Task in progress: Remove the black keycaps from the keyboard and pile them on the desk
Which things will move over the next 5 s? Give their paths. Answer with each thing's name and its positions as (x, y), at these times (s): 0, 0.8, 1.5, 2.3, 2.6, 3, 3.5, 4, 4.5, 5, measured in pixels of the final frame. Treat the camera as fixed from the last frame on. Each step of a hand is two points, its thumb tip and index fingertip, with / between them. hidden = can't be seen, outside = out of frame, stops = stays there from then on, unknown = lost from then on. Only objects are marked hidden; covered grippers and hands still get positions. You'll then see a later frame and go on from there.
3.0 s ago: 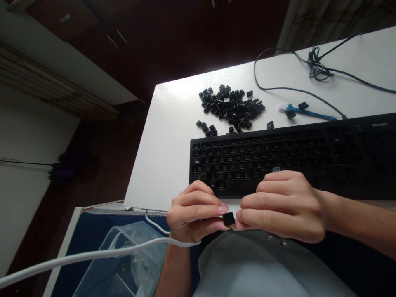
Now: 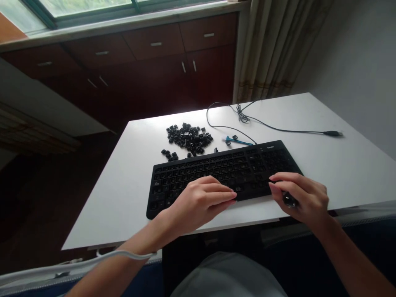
black hand tool with metal tip: (289, 200) (275, 205) (289, 191) (280, 198) (280, 198) (272, 183) (296, 182) (278, 208) (279, 208) (231, 154)
left hand: (233, 201)/(242, 197) (250, 191)/(257, 188) (241, 197)/(247, 191) (237, 203)/(246, 192) (238, 202)/(246, 192) (236, 203)/(245, 193) (237, 205)/(232, 207) (237, 206)/(233, 206) (229, 205)/(220, 202) (155, 152)/(160, 146)
right hand: (272, 185)/(275, 188) (262, 195)/(255, 184) (270, 188)/(264, 182) (273, 192)/(257, 187) (271, 191)/(257, 186) (303, 157)/(315, 189) (263, 164)/(280, 194) (266, 194)/(255, 186) (269, 197)/(258, 189) (223, 153)/(215, 149)

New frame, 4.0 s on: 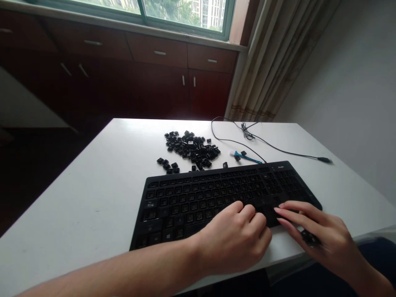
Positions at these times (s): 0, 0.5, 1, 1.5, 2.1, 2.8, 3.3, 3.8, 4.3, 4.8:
black hand tool with metal tip: (309, 238) (307, 237) (253, 170) (197, 138) (190, 135) (235, 153) (244, 159) (245, 159) (248, 157) (251, 157)
black keycap: hidden hidden hidden hidden hidden hidden hidden hidden (178, 160) (161, 158)
left hand: (261, 237)/(255, 237) (259, 237)/(243, 231) (152, 161)/(159, 153) (160, 168)/(170, 163) (163, 165)/(171, 162) (170, 160)/(175, 158) (168, 165)/(174, 160) (162, 165)/(169, 157) (175, 168)/(181, 159) (164, 165)/(165, 158)
right hand: (287, 220)/(277, 210) (289, 223)/(279, 214) (242, 169)/(233, 163) (188, 140)/(186, 138) (184, 141)/(184, 140) (222, 155)/(218, 154) (234, 160)/(232, 159) (236, 160)/(235, 160) (238, 160)/(235, 157) (243, 160)/(233, 157)

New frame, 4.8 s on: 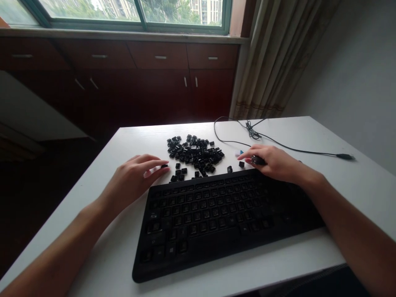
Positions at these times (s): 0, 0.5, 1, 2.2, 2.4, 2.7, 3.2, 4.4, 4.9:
black hand tool with metal tip: (258, 160) (253, 158) (258, 154) (277, 196) (278, 208) (282, 203) (319, 232) (291, 211) (289, 213)
black keycap: (241, 164) (243, 165) hidden (252, 157) stops
left hand: (168, 172)/(169, 165) (170, 172)/(170, 163) (197, 176)/(202, 167) (240, 229)/(245, 214) (241, 229)/(246, 214) (241, 229)/(244, 215) (243, 231)/(245, 218) (254, 240)/(254, 214) (271, 260)/(263, 213)
right hand: (249, 163)/(239, 160) (242, 164)/(241, 163) (245, 158)/(241, 155) (265, 193)/(256, 186) (266, 199)/(259, 200) (266, 198)/(256, 193) (307, 220)/(281, 209) (273, 210)/(262, 202) (272, 212)/(267, 210)

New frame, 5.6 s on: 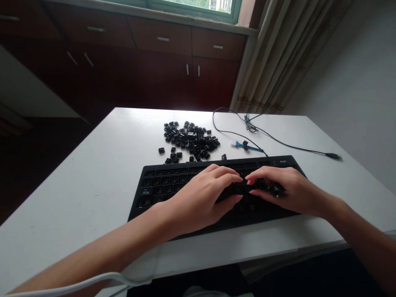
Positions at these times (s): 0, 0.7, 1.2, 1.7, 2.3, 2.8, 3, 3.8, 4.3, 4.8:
black hand tool with metal tip: (275, 189) (273, 189) (329, 162) (272, 175) (313, 157) (265, 180) (264, 179) (264, 138) (259, 146) (255, 148)
left hand: (242, 200)/(246, 184) (243, 191)/(247, 184) (242, 190)/(245, 182) (225, 178)/(229, 175) (224, 179)/(229, 177) (224, 179)/(229, 179) (224, 179)/(229, 179) (160, 146)/(162, 142) (168, 154)/(171, 151) (171, 152)/(173, 149)
right hand: (257, 193)/(249, 181) (258, 193)/(249, 185) (293, 155)/(310, 182) (270, 157)/(293, 192) (273, 147)/(297, 178) (248, 187)/(261, 185) (246, 188)/(262, 186) (252, 139)/(251, 137) (247, 147)/(245, 143) (251, 149)/(243, 141)

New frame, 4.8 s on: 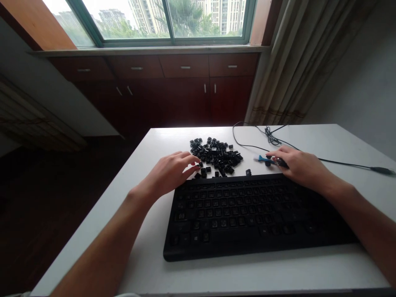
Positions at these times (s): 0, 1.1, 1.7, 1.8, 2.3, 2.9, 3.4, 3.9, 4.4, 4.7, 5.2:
black hand tool with metal tip: (280, 163) (280, 163) (279, 162) (279, 162) (277, 221) (262, 253) (262, 252) (265, 261) (263, 265) (265, 255) (287, 161)
left hand: (199, 168)/(200, 164) (201, 166)/(200, 165) (202, 167)/(200, 165) (202, 166)/(200, 165) (201, 167)/(201, 165) (201, 165)/(200, 165) (198, 223)/(201, 201) (217, 243)/(215, 215) (217, 243)/(216, 216) (226, 230)/(226, 207) (235, 185)/(237, 176)
right hand: (276, 163)/(266, 155) (276, 162)/(268, 155) (276, 162)/(267, 154) (276, 162)/(267, 154) (279, 211)/(251, 193) (279, 240)/(245, 210) (275, 241)/(245, 210) (279, 252)/(245, 214) (276, 254)/(245, 213) (280, 251)/(244, 216) (282, 161)/(270, 156)

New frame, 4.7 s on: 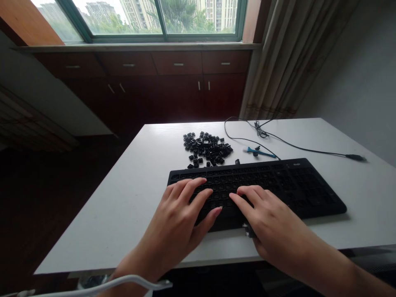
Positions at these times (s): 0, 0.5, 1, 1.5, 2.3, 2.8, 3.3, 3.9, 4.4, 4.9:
black hand tool with metal tip: (248, 229) (272, 151) (268, 152) (274, 151) (270, 151) (274, 150) (273, 147) (263, 190) (268, 188) (269, 188)
black keycap: (257, 148) (257, 148) (257, 148) (257, 148) (262, 146) (265, 145) (263, 143) (241, 186) (246, 191) (245, 190)
left hand: (214, 210)/(214, 191) (222, 171)/(225, 164) (231, 205)/(236, 197) (234, 209)/(233, 200) (241, 216)/(241, 197) (242, 216)/(247, 195) (241, 204)/(245, 186) (233, 188)/(240, 180) (235, 195)/(238, 193) (235, 197)/(238, 193)
right hand: (261, 225)/(231, 198) (268, 151)/(257, 147) (265, 150)/(259, 149) (268, 150)/(262, 146) (268, 152)/(260, 147) (269, 151)/(265, 144) (265, 146)/(264, 144) (250, 193)/(246, 189) (255, 197)/(252, 196) (256, 199)/(245, 189)

